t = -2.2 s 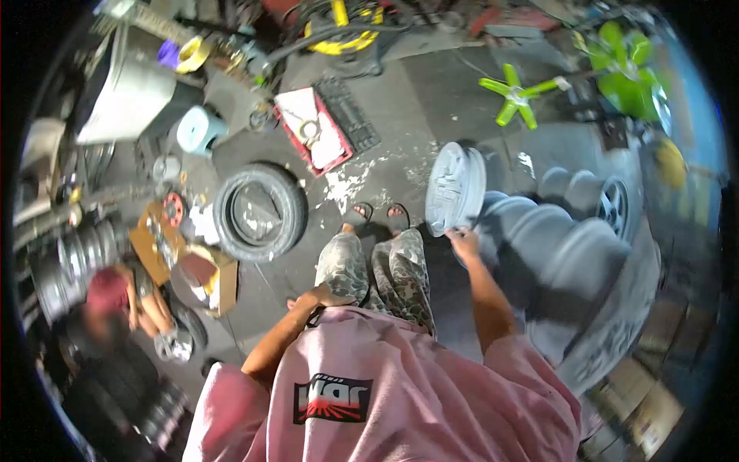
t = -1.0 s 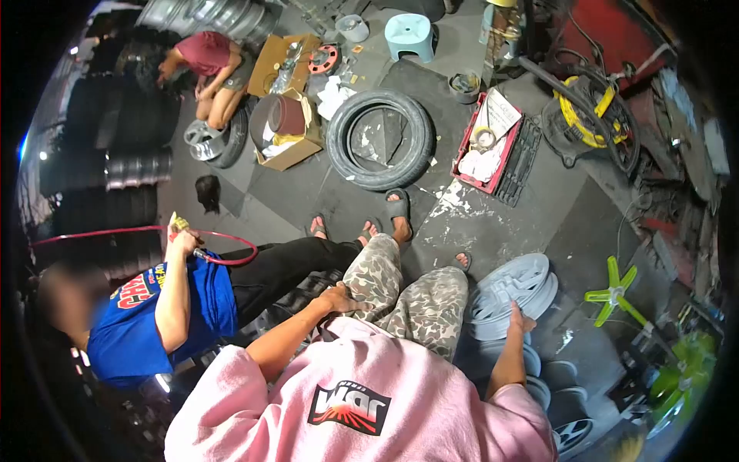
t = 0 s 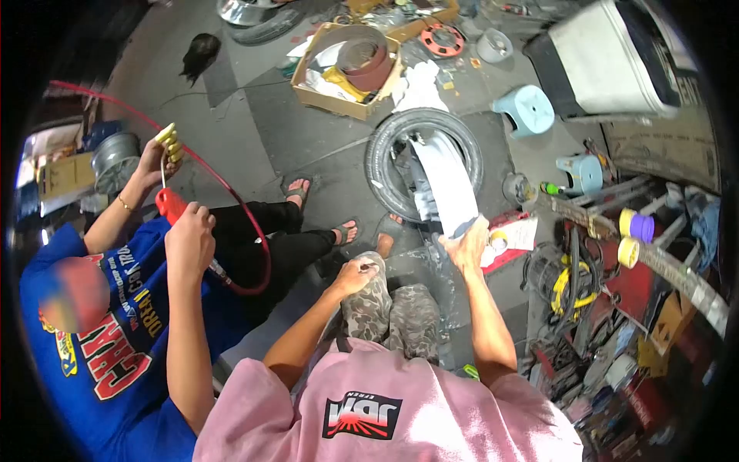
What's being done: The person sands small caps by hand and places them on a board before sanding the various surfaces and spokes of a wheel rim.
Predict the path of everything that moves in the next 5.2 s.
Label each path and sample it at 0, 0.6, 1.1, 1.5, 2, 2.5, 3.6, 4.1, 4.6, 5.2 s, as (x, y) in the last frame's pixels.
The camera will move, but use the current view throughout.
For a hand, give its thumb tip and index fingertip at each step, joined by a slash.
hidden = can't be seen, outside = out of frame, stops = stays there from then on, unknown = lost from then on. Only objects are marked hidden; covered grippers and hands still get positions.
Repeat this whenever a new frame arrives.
grey primed spoked wheel rim: (441, 185) (437, 164) (439, 164) (425, 155) (420, 169) (420, 175) (428, 169) (424, 168) (432, 165) (432, 165)
left hand: (378, 268)/(374, 264) (364, 268)/(364, 272) (235, 129)/(241, 80) (455, 137)/(411, 144) (438, 157)/(388, 160) (420, 171)/(383, 184) (446, 152)/(407, 169) (452, 163)/(430, 179) (511, 123)/(508, 130) (535, 115)/(525, 116)
right hand: (444, 238)/(476, 217) (434, 187)/(463, 167) (441, 187)/(470, 163) (447, 186)/(445, 169) (508, 109)/(505, 107) (540, 108)/(538, 106) (544, 84)/(547, 84) (543, 64)/(543, 65) (479, 56)/(473, 55) (475, 58)/(471, 56)

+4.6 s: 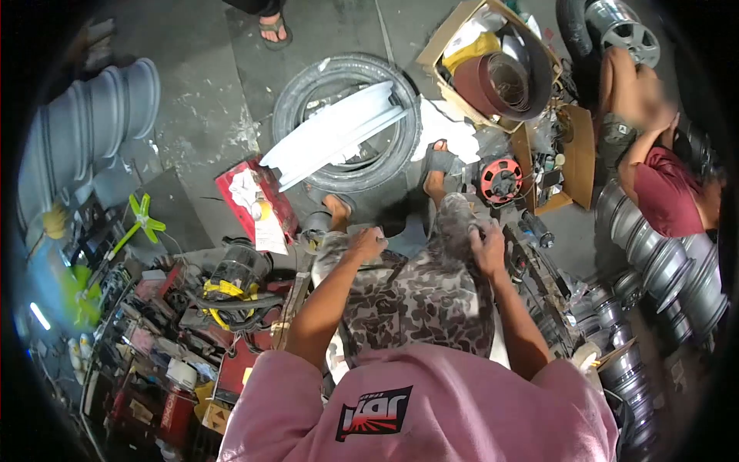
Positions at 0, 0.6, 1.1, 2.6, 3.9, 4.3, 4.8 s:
grey primed spoked wheel rim: (335, 134) (335, 134) (335, 134) (335, 134) (314, 123) (338, 142) (338, 140)
left hand: (387, 243)/(381, 236) (403, 261)/(403, 249) (399, 241)/(400, 230) (413, 216)/(410, 203) (251, 150)/(242, 151) (264, 144)/(264, 147) (267, 143)/(267, 142)
right hand: (474, 231)/(477, 223) (472, 223)/(477, 218) (472, 206)/(476, 203) (468, 238)/(473, 232) (393, 86)/(398, 85) (398, 93)/(406, 92) (395, 100)/(405, 92)

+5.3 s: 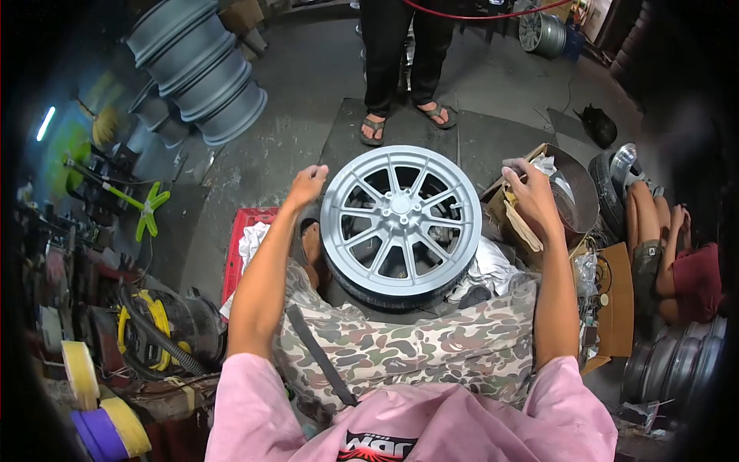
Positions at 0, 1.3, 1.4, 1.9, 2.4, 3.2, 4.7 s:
left hand: (325, 165)/(325, 170) (393, 189)/(396, 183) (400, 192)/(407, 185) (402, 191)/(407, 189) (403, 189)/(402, 188) (399, 187)/(399, 187) (403, 190)/(405, 189)
right hand: (506, 173)/(507, 169) (452, 268)/(455, 256) (451, 267)/(454, 256) (469, 265)/(471, 255) (474, 266)/(475, 256) (475, 269)/(478, 259) (480, 268)/(482, 258)

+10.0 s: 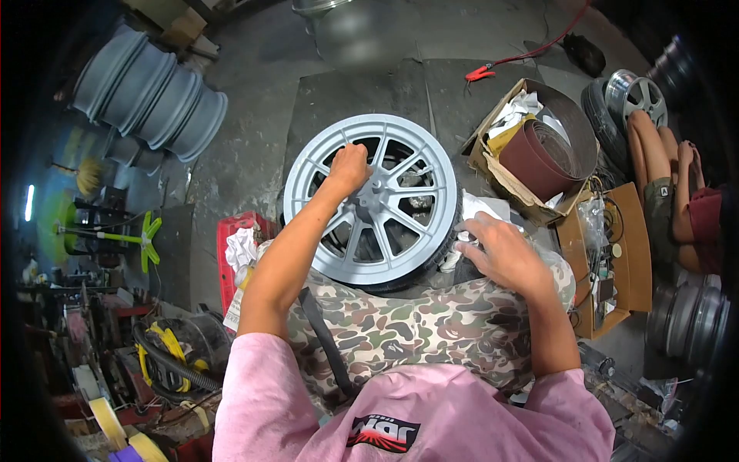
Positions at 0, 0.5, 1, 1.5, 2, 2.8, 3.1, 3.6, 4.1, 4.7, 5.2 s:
crumpled white rag: (483, 209) (483, 209) (483, 209) (483, 209) (483, 209) (483, 209) (502, 236) (538, 251) (497, 251) stops
left hand: (362, 167)/(359, 164) (409, 218)/(397, 219) (434, 268)/(437, 250) (443, 243)/(395, 217) (414, 248)/(402, 220) (383, 285)/(386, 261) (375, 285)/(379, 266) (383, 273)/(383, 262) (385, 283)/(386, 264) (385, 284)/(386, 265) (390, 282)/(386, 270)
right hand: (464, 247)/(469, 232) (463, 228)/(465, 213) (538, 273)/(535, 272) (484, 336)/(485, 329) (469, 333)/(473, 329) (491, 266)/(492, 265) (492, 234)/(500, 222) (536, 254)/(550, 254) (493, 227)/(498, 222) (474, 205)/(478, 207) (525, 222)/(529, 222)

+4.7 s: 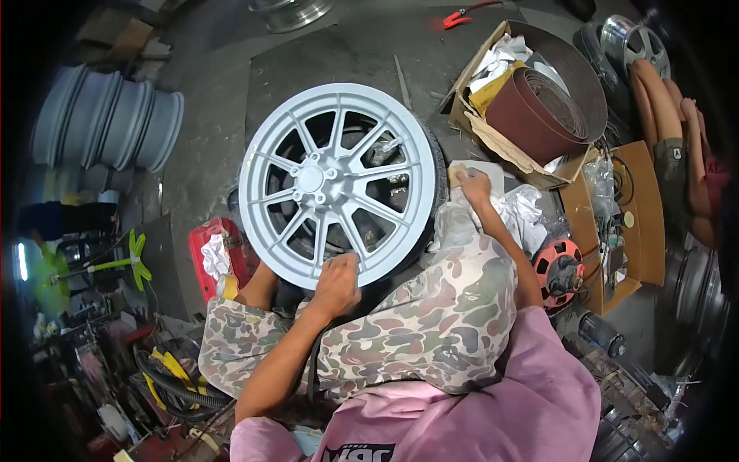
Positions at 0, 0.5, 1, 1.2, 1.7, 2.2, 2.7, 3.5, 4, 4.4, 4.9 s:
small grey sandpaper piece: (458, 174) (450, 191) (425, 240) (337, 273) (341, 266) (311, 271) (338, 272) (367, 231) (380, 248) (370, 268) (378, 248)
left hand: (353, 287)/(352, 267) (356, 289)/(349, 277) (243, 252)/(237, 234) (210, 256)/(208, 236) (196, 271)/(197, 255) (201, 268)/(200, 251) (201, 273)/(202, 258) (279, 273)/(277, 266) (327, 295)/(328, 286) (325, 298)/(325, 290) (329, 295)/(330, 285)
right hand: (458, 173)/(464, 173) (521, 192)/(527, 192) (425, 246)/(416, 227) (347, 277)/(340, 271) (347, 275)/(339, 272) (328, 277)/(327, 275) (340, 277)/(336, 274) (376, 245)/(364, 240) (388, 259)/(384, 257) (389, 276)/(372, 267) (384, 258)/(383, 258)

